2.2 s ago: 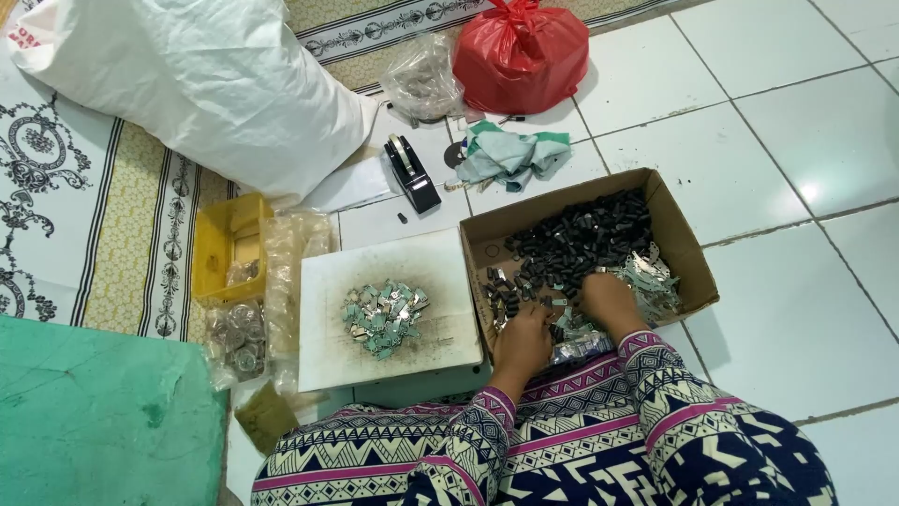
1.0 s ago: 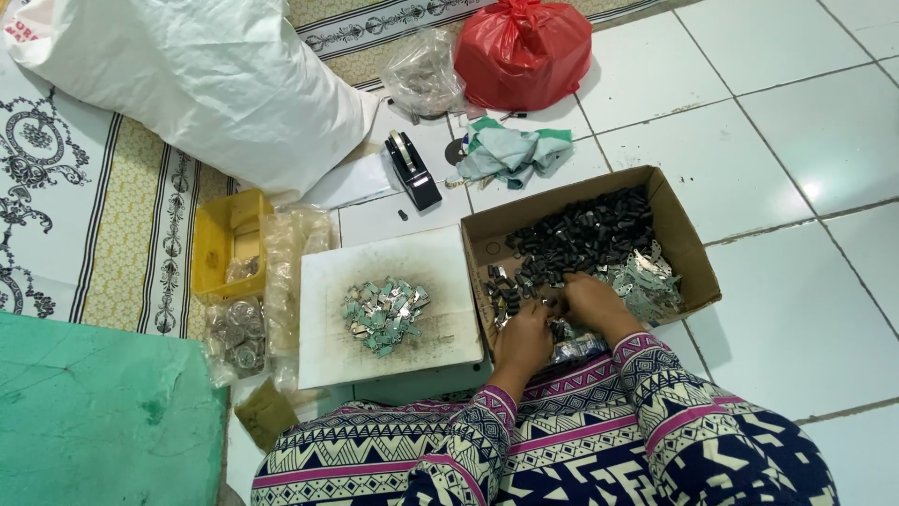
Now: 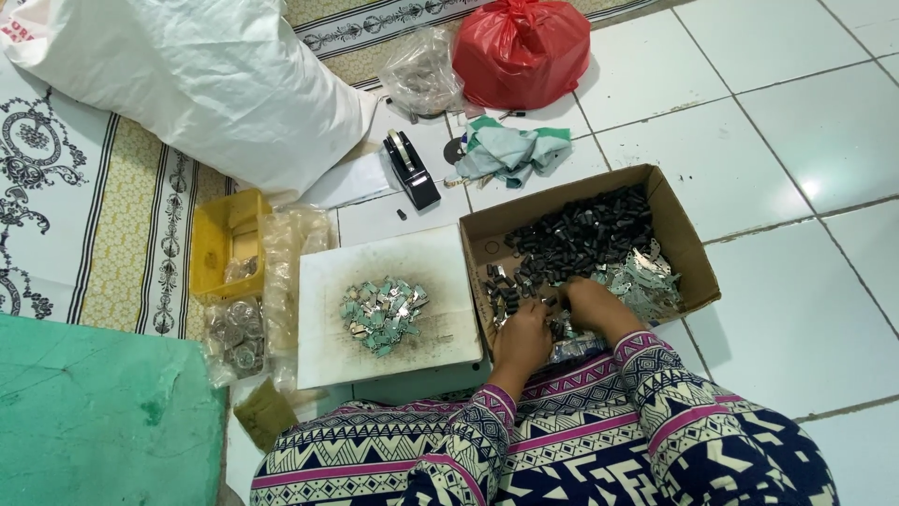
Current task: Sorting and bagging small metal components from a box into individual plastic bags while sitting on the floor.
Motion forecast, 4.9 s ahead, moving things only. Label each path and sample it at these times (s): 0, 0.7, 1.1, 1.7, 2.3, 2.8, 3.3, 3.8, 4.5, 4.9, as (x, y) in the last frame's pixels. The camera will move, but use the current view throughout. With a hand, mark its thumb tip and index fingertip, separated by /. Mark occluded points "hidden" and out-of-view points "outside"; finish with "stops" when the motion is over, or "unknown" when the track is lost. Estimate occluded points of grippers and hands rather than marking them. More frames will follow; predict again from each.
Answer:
bunch of small metal plates: hidden (547, 301) (540, 294) (431, 305) (368, 316) hidden hidden hidden hidden hidden
left hand: (541, 325)/(542, 317) (540, 319)/(543, 309) (537, 305)/(538, 290) (431, 317)/(425, 302) (378, 313)/(366, 294) (530, 322)/(539, 306) (587, 315)/(582, 292) (589, 347)/(589, 327) (595, 350)/(591, 343) (594, 337)/(589, 321)
right hand: (578, 325)/(567, 303) (567, 319)/(571, 310) (551, 295)/(553, 289) (440, 312)/(445, 301) (443, 286)/(436, 270) (621, 301)/(620, 291) (617, 330)/(613, 322) (626, 301)/(622, 301) (622, 297)/(638, 285) (656, 266)/(660, 267)

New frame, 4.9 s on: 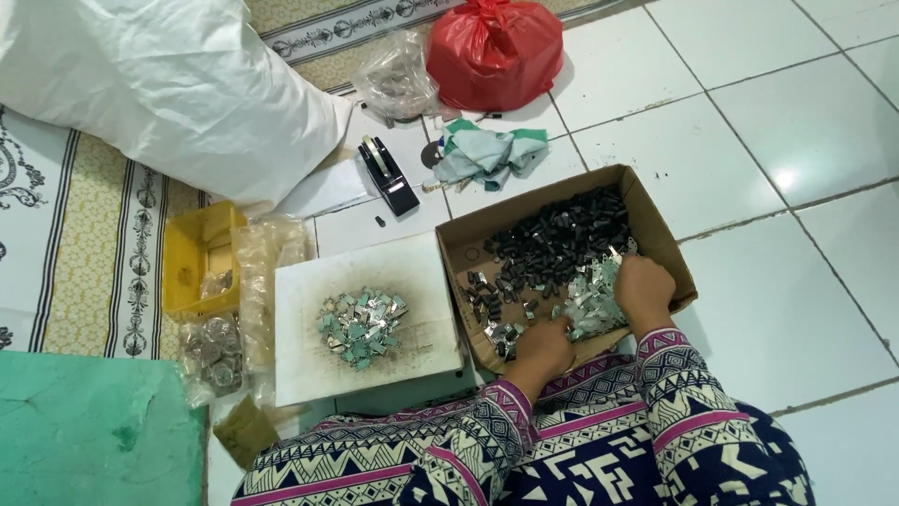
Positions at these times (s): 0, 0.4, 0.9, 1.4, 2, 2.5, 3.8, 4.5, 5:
left hand: (570, 345)/(566, 328) (554, 339)/(544, 316) (541, 344)/(531, 326) (541, 340)/(532, 325) (546, 338)/(529, 323) (546, 334)/(531, 314) (546, 334)/(531, 315) (535, 311)/(538, 303) (536, 305)/(536, 300)
right hand: (629, 271)/(633, 272) (594, 320)/(592, 292) (564, 342)/(566, 320) (566, 335)/(571, 322) (587, 285)/(574, 275) (564, 313)/(548, 301) (554, 330)/(548, 314) (558, 311)/(555, 300) (557, 302)/(558, 288)

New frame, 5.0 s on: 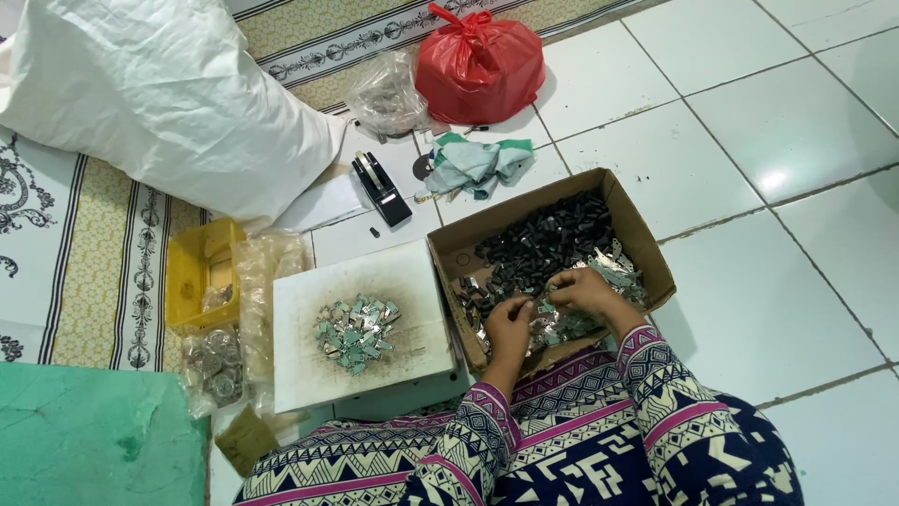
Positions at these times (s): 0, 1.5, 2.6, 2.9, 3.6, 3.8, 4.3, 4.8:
bunch of small metal plates: (541, 304) (359, 324) hidden hidden hidden hidden hidden hidden
left hand: (528, 306)/(528, 302) (331, 333)/(330, 319) (555, 309)/(560, 295) (545, 341)/(536, 322) (544, 335)/(538, 316) (544, 331)/(541, 321) (545, 332)/(538, 324) (543, 336)/(536, 332)
right hand: (548, 302)/(549, 288) (382, 321)/(371, 305) (582, 329)/(577, 310) (579, 318)/(577, 312) (564, 316)/(567, 314) (562, 323)/(562, 317) (586, 297)/(587, 290) (572, 298)/(563, 292)

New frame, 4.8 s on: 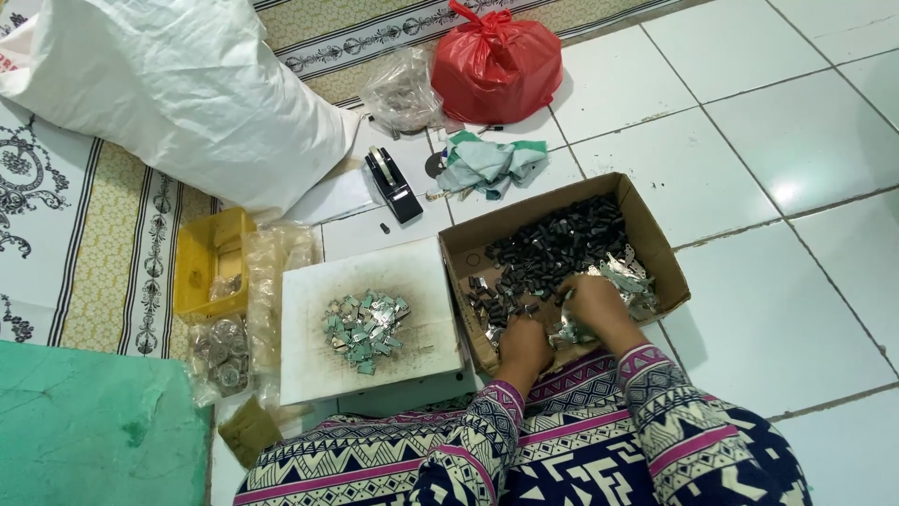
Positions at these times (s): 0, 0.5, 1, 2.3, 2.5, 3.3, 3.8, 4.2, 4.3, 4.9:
bunch of small metal plates: hidden hidden hidden (521, 302) (517, 303) (517, 291) (501, 312) (477, 335) (476, 331) (377, 309)
left hand: (540, 344)/(533, 339) (533, 339)/(529, 332) (537, 311)/(530, 311) (507, 296)/(506, 295) (506, 295)/(505, 294) (508, 282)/(505, 280) (496, 313)/(488, 302) (468, 332)/(471, 319) (464, 332)/(468, 319) (357, 312)/(363, 300)
right hand: (571, 307)/(562, 300) (560, 325)/(562, 324) (560, 329)/(563, 329) (542, 298)/(543, 289) (537, 350)/(531, 332) (532, 352)/(537, 339) (534, 354)/(530, 342) (515, 318)/(514, 302) (498, 317)/(499, 299) (391, 303)/(388, 289)

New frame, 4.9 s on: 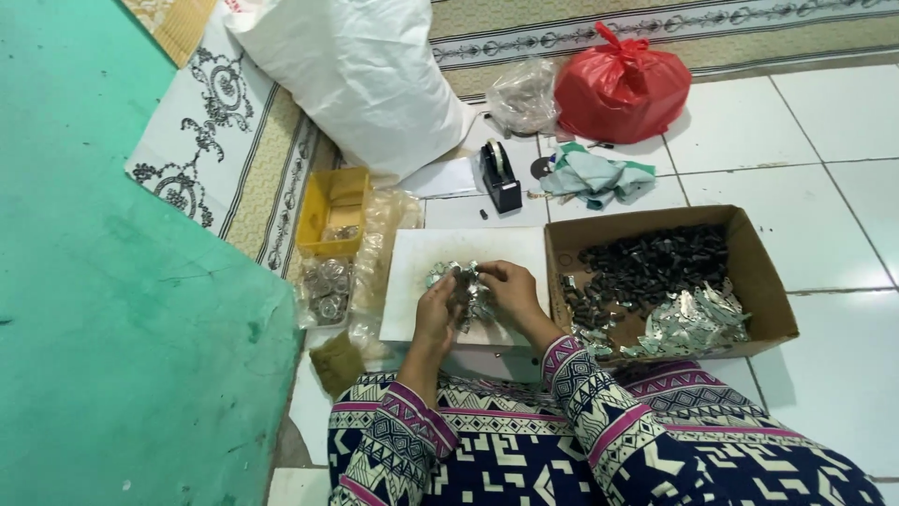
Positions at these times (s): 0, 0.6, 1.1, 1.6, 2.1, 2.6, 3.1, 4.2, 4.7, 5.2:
bunch of small metal plates: hidden hidden hidden hidden hidden hidden hidden (603, 323) (604, 318) (589, 306)
left hand: (452, 279)/(454, 271) (512, 292)/(513, 293) (613, 322)/(615, 319) (582, 341)/(585, 327) (584, 341)/(589, 327) (583, 339)/(587, 333) (581, 335)/(584, 326) (594, 321)/(594, 316) (604, 325)/(595, 317) (594, 310)/(586, 301)
right hand: (477, 281)/(477, 268) (611, 301)/(606, 287) (608, 336)/(610, 337) (613, 340)/(617, 338) (615, 334)/(615, 334) (608, 335)/(613, 337) (604, 343)/(611, 339) (605, 327)/(607, 316) (606, 327)/(607, 314) (593, 311)/(597, 299)

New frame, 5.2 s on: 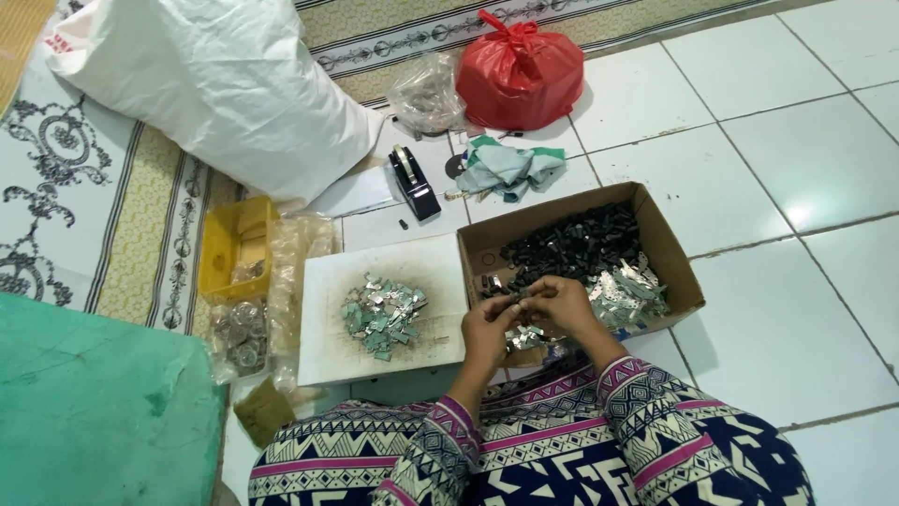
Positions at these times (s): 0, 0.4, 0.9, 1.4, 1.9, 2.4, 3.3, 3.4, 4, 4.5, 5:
bunch of small metal plates: (517, 302) (418, 295) hidden hidden hidden hidden hidden hidden hidden hidden hidden
left hand: (518, 307)/(510, 299) (422, 303)/(410, 286) (461, 301)/(458, 284) (530, 323)/(530, 308) (537, 335)/(526, 331) (519, 338)/(515, 327) (520, 334)/(519, 330) (523, 335)/(521, 330) (523, 333)/(518, 336) (528, 315)/(526, 308) (523, 299)/(523, 299)
right hand: (523, 305)/(527, 291) (434, 307)/(436, 293) (490, 282)/(488, 265) (541, 343)/(552, 332) (545, 323)/(551, 322) (555, 318)/(556, 321) (543, 332)/(542, 328) (541, 332)/(542, 330) (543, 332)/(542, 332) (536, 313)/(537, 308) (541, 295)/(539, 298)

